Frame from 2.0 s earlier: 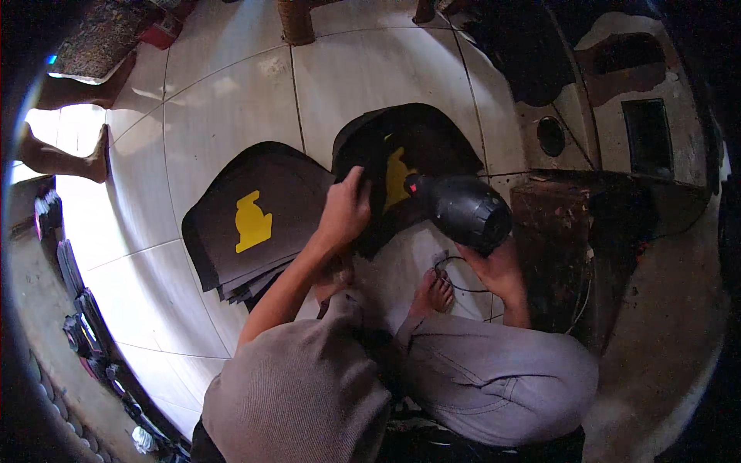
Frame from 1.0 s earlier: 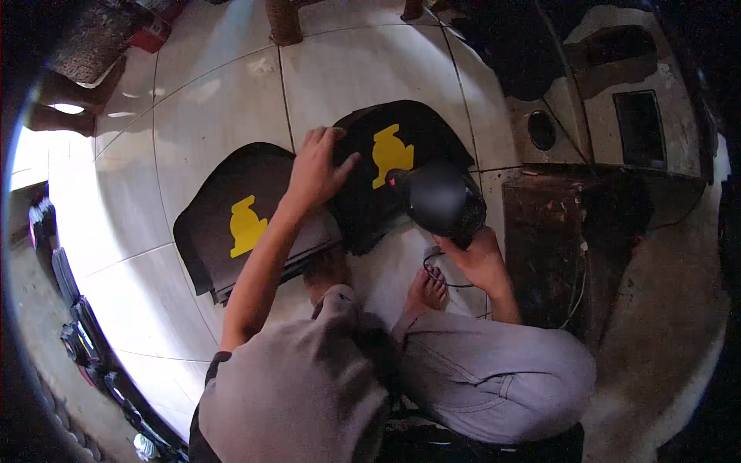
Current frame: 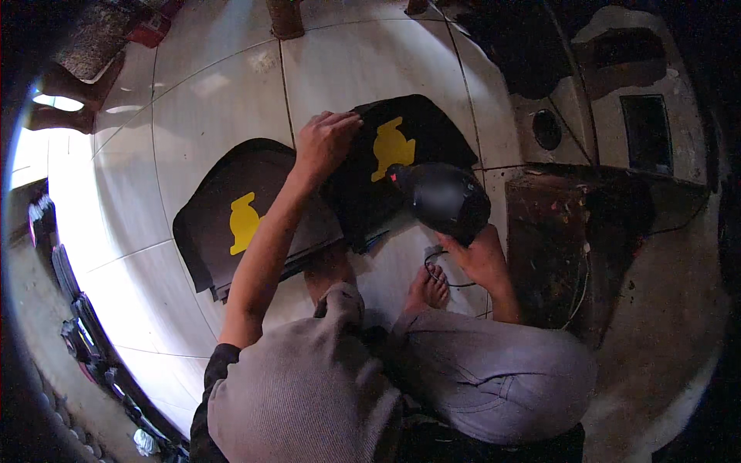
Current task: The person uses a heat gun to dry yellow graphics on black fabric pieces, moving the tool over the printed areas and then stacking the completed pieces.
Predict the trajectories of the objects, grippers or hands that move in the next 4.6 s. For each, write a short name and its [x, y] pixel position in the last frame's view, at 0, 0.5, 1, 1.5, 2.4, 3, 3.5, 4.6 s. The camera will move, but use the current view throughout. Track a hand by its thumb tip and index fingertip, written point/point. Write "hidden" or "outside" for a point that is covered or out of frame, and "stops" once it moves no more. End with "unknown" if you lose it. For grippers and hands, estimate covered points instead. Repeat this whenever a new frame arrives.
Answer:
black heat gun: [443, 199] [452, 195] [465, 189] [459, 190] [467, 176] [445, 177] [456, 188] [439, 195]
black fabric piece with yellow print: [393, 150] [393, 150] [394, 150] [395, 157] [371, 173] [256, 222] [246, 213] hidden
black fabric piece with yellow print: hidden hidden hidden hidden hidden [390, 152] [393, 153] [255, 219]
left hand: [359, 125]/[356, 119] [351, 155]/[337, 154] [359, 164]/[346, 171] [361, 168]/[346, 180] [329, 183]/[336, 174] [228, 191]/[214, 186] [356, 142]/[341, 131] [212, 197]/[208, 196]
right hand: [441, 237]/[444, 221] [448, 233]/[450, 221] [457, 226]/[463, 210] [451, 226]/[458, 217] [451, 213]/[454, 202] [437, 215]/[443, 202] [445, 224]/[448, 212] [436, 234]/[440, 219]

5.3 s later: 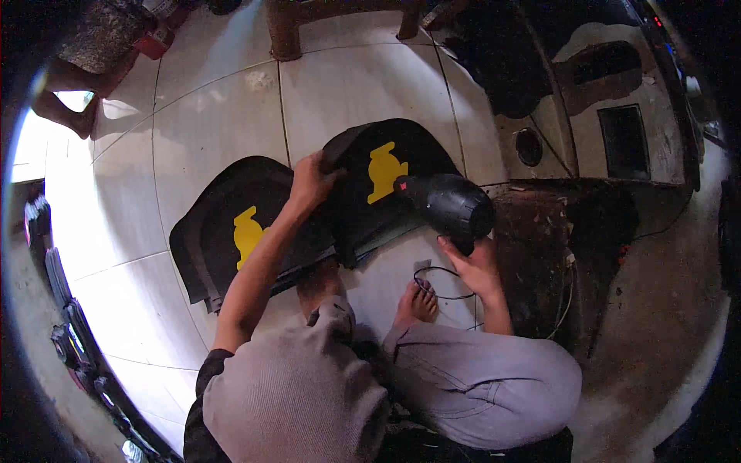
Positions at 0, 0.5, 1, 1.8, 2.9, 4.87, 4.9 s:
black heat gun: [450, 205] [443, 201] [433, 208] [438, 199] stops
black fabric piece with yellow print: [387, 171] [376, 139] [266, 210] [246, 234] [246, 234] hidden hidden
left hand: [342, 170]/[329, 164] [331, 151]/[333, 138] [214, 211]/[213, 208] [251, 236]/[230, 216] [345, 160]/[331, 144] [262, 184]/[255, 172] [280, 179]/[272, 166]

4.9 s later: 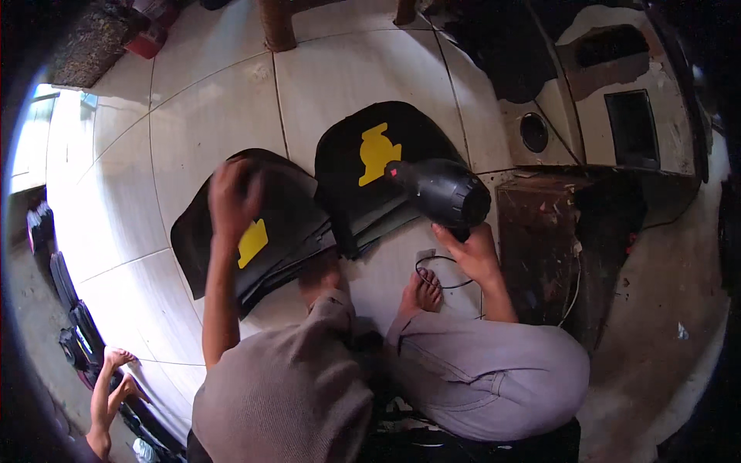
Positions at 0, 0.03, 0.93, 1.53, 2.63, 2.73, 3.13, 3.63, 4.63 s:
black heat gun: [443, 192] [442, 192] [431, 194] [462, 190] [442, 197] [439, 197] [437, 199] [442, 195] [454, 192]
black fabric piece with yellow print: [379, 155] [379, 155] [378, 151] [320, 172] [255, 219] stops
black fabric piece with yellow print: hidden hidden hidden [386, 158] [386, 158] [386, 158] [386, 158] [383, 160] [356, 186]
left hand: [257, 177]/[249, 166] [275, 172]/[266, 159] [344, 151]/[337, 143] [265, 166]/[269, 155] [342, 161]/[338, 138] [342, 160]/[339, 137] [340, 149]/[331, 134] [343, 157]/[331, 145] [317, 179]/[315, 175]

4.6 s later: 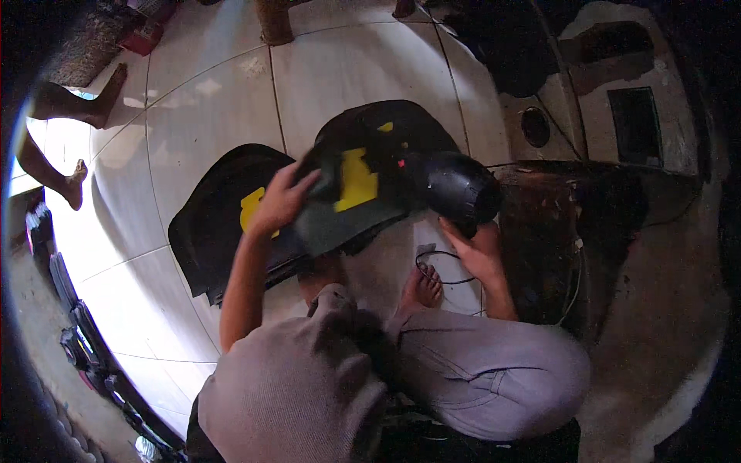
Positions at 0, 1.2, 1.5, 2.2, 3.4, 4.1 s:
black heat gun: [456, 188] [456, 197] [454, 192] [439, 190] [449, 191] [443, 188]
black fabric piece with yellow print: [355, 181] [238, 219] [238, 219] hidden hidden hidden
black fabric piece with yellow print: [388, 128] [386, 152] [378, 146] [243, 225] [242, 230] hidden
black fabric piece with yellow print: hidden hidden hidden [373, 156] [375, 135] [235, 220]
left hand: [315, 174]/[313, 169] [340, 149]/[328, 140] [333, 143]/[333, 127] [194, 214]/[194, 212] [335, 137]/[340, 120] [218, 222]/[213, 209]

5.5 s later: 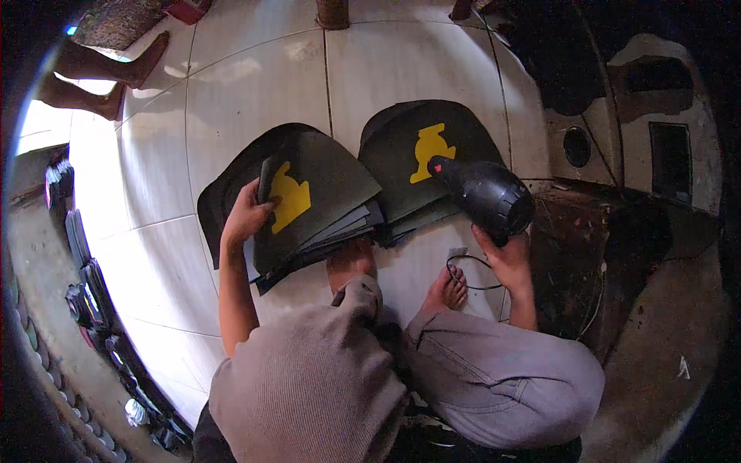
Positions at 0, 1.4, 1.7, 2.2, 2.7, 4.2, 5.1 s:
black heat gun: [486, 194] [483, 198] [491, 196] [491, 183] [502, 184] [507, 189] [500, 203]
black fabric piece with yellow print: [431, 150] [277, 197] [278, 193] [278, 193] [278, 193] [278, 193] hidden
black fabric piece with yellow print: hidden [433, 153] [433, 153] [433, 153] [434, 155] [366, 134] [265, 216]
left hand: [279, 204]/[277, 180] [240, 193]/[227, 182] [328, 161]/[316, 144] [385, 140]/[380, 119] [391, 137]/[380, 123] [316, 118]/[319, 107] [383, 140]/[372, 129]

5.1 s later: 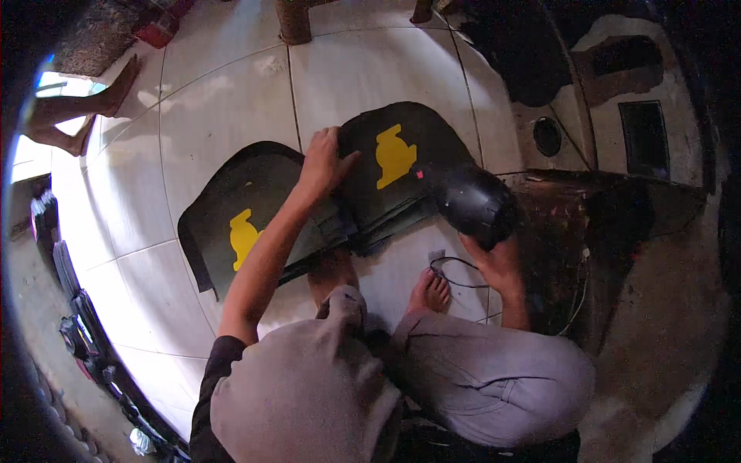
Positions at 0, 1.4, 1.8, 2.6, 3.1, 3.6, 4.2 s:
black heat gun: [471, 201] [473, 199] [479, 199] [468, 195] [472, 192] [471, 189] [465, 184]
black fabric piece with yellow print: hidden [402, 158] [397, 158] [393, 144] [388, 135] [254, 180] [235, 241]
left hand: [352, 151]/[340, 140] [255, 175]/[238, 163] [356, 150]/[344, 146] [366, 147]/[370, 138] [336, 136]/[346, 115] [186, 177]/[190, 174] [332, 138]/[321, 126]
right hand: [460, 240]/[468, 217] [464, 234]/[468, 218] [469, 236]/[476, 215] [464, 234]/[467, 216] [463, 234]/[467, 212] [457, 229]/[461, 210] [452, 226]/[455, 207]

